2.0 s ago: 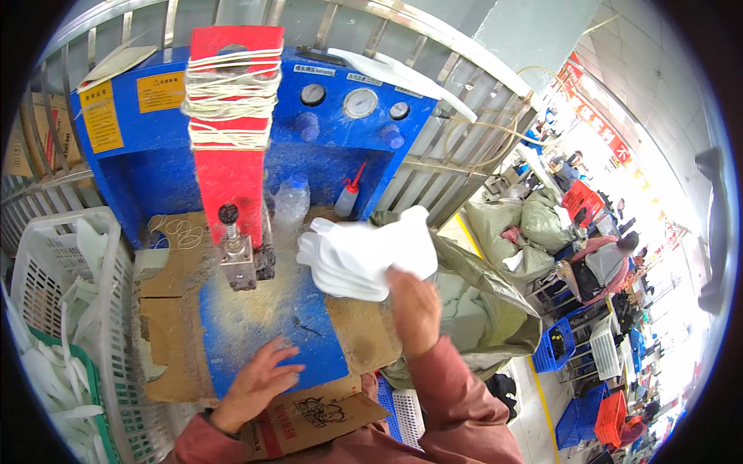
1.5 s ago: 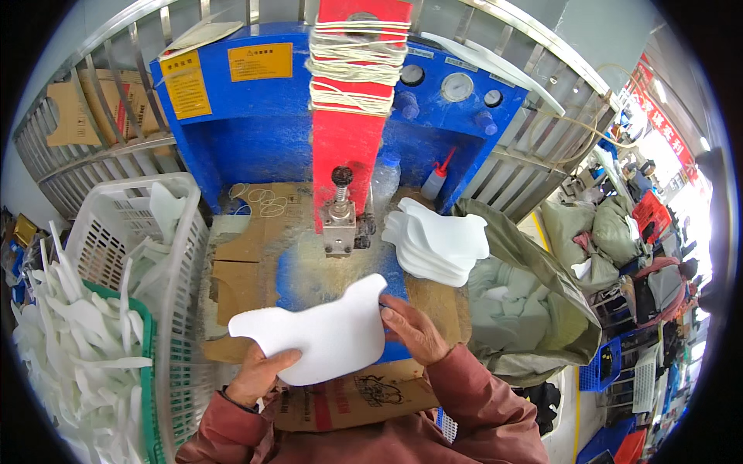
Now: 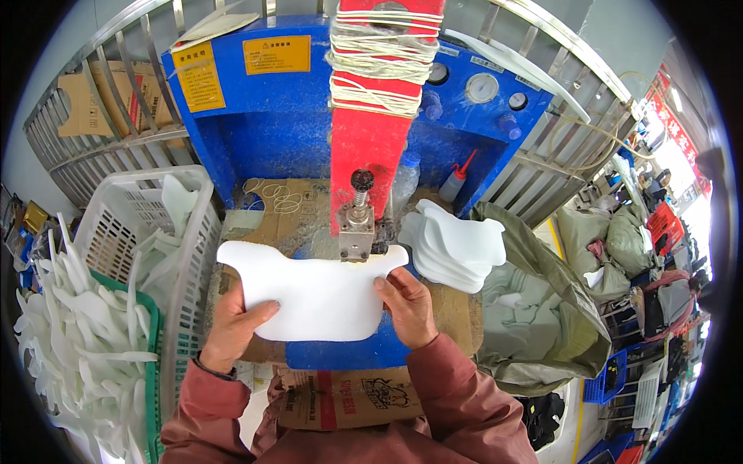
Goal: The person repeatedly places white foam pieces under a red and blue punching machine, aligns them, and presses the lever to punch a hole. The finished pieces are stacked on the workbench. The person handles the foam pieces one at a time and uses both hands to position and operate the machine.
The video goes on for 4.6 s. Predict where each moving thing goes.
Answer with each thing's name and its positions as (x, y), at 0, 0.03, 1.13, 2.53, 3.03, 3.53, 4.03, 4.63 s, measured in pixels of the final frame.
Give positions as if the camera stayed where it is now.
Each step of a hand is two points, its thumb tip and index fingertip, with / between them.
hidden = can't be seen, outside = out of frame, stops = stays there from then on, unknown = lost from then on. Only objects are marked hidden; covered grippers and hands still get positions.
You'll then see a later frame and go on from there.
wide white foam piece: (316, 296) (318, 296) (342, 286) (371, 302) (361, 297) (382, 305) (400, 316) (418, 322)
left hand: (274, 306)/(272, 275) (276, 306)/(274, 276) (299, 289)/(300, 262) (328, 306)/(328, 269) (317, 299)/(313, 261) (339, 308)/(339, 274) (358, 318)/(360, 282) (376, 324)/(379, 289)
right hand: (375, 284)/(370, 276) (377, 283)/(372, 275) (405, 271)/(398, 259) (436, 293)/(428, 283) (425, 288)/(417, 279) (445, 297)/(438, 283) (461, 308)/(455, 294) (472, 320)/(468, 303)

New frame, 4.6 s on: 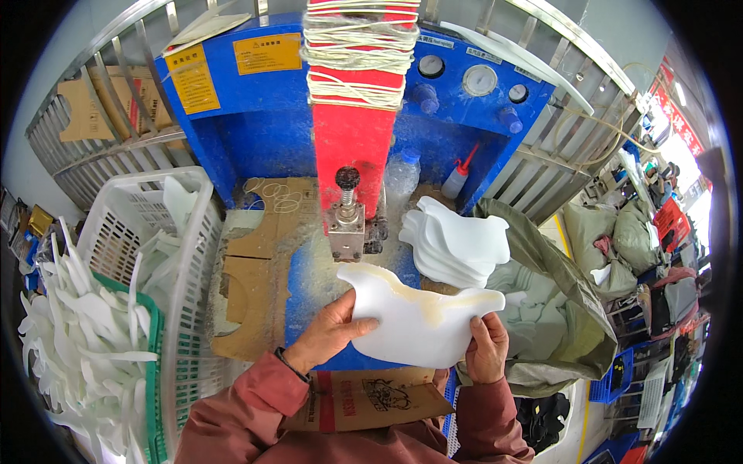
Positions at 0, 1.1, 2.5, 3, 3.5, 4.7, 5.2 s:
wide white foam piece: (418, 322) (368, 317) stops
narrow white foam strip: hidden hidden (348, 344) (343, 324) (342, 324) (351, 323) (352, 326)
left hand: (374, 324)/(378, 289) (134, 354)/(128, 331) (286, 333)/(289, 310) (290, 314)/(290, 303) (294, 306)/(291, 300) (320, 315)/(323, 307) (320, 316)/(320, 309)
right hand: (474, 320)/(470, 302) (418, 329)/(414, 320) (355, 375)/(345, 337) (340, 352)/(334, 318) (336, 343)/(333, 314) (341, 339)/(339, 317) (391, 324)/(390, 314)

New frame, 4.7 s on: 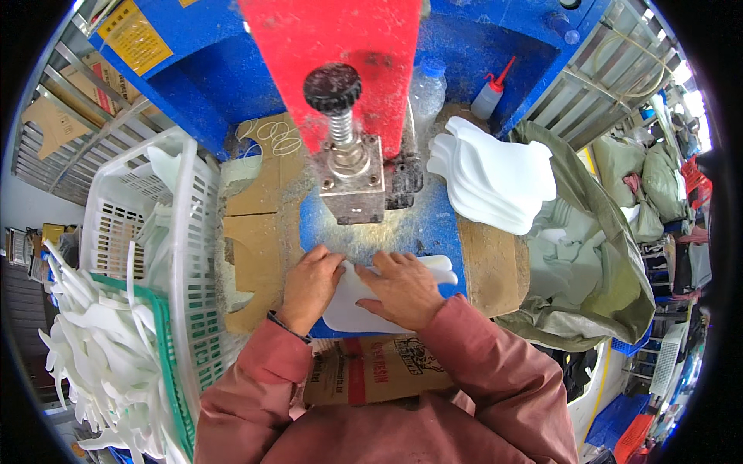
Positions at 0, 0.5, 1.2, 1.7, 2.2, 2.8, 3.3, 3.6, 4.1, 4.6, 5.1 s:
wide white foam piece: (354, 309) (354, 309) (354, 309) (354, 309) (354, 309) (354, 309) (354, 309) (354, 309) (354, 309) (354, 309) (382, 311)
left hand: (341, 270)/(343, 259) (340, 271)/(340, 262) (341, 274)/(342, 264) (383, 285)/(387, 270) (400, 288)/(397, 277) (398, 288)/(398, 276) (398, 287)/(397, 276) (399, 286)/(398, 276) (396, 284)/(395, 277) (385, 274)/(387, 263) (382, 267)/(387, 256)
right hand: (367, 298)/(362, 272) (424, 277)/(421, 264) (419, 269)/(416, 261) (418, 268)/(416, 258) (438, 276)/(441, 267) (438, 266)/(441, 261) (441, 266)/(440, 259) (440, 264)/(446, 260) (431, 260)/(442, 257) (423, 245)/(433, 247) (408, 254)/(419, 257)

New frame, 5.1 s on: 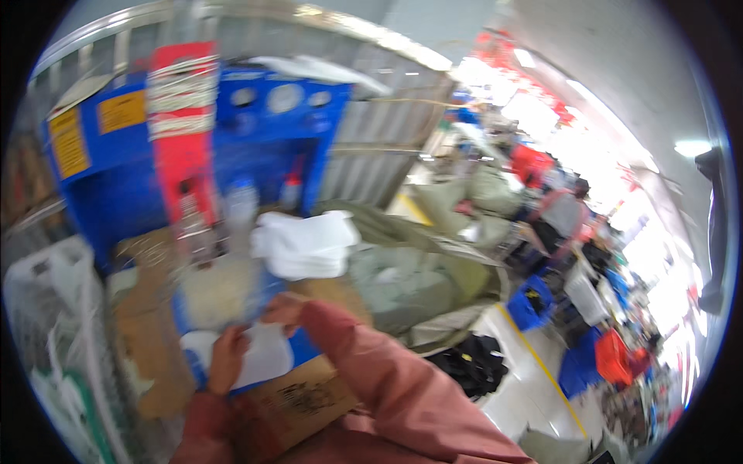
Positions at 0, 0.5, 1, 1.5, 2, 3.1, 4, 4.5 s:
wide white foam piece: (250, 356) (218, 360) (208, 353) (233, 367) (251, 379) (272, 382) (279, 377) (244, 378)
narrow white foam strip: (238, 340) (232, 343) (227, 340) (250, 369) (258, 381) (272, 382) (283, 391) (247, 392)
left hand: (245, 338)/(247, 330) (231, 390)/(229, 380) (194, 384)/(190, 371) (173, 384)/(166, 352) (212, 405)/(203, 376) (235, 408)/(226, 396) (265, 409)/(258, 400) (240, 405)/(227, 376)
right hand: (262, 323)/(273, 326) (242, 342)/(244, 334) (263, 320)/(262, 315) (304, 358)/(293, 344) (309, 364)/(297, 353) (308, 362)/(298, 353) (299, 382)/(287, 369) (280, 385)/(277, 379)

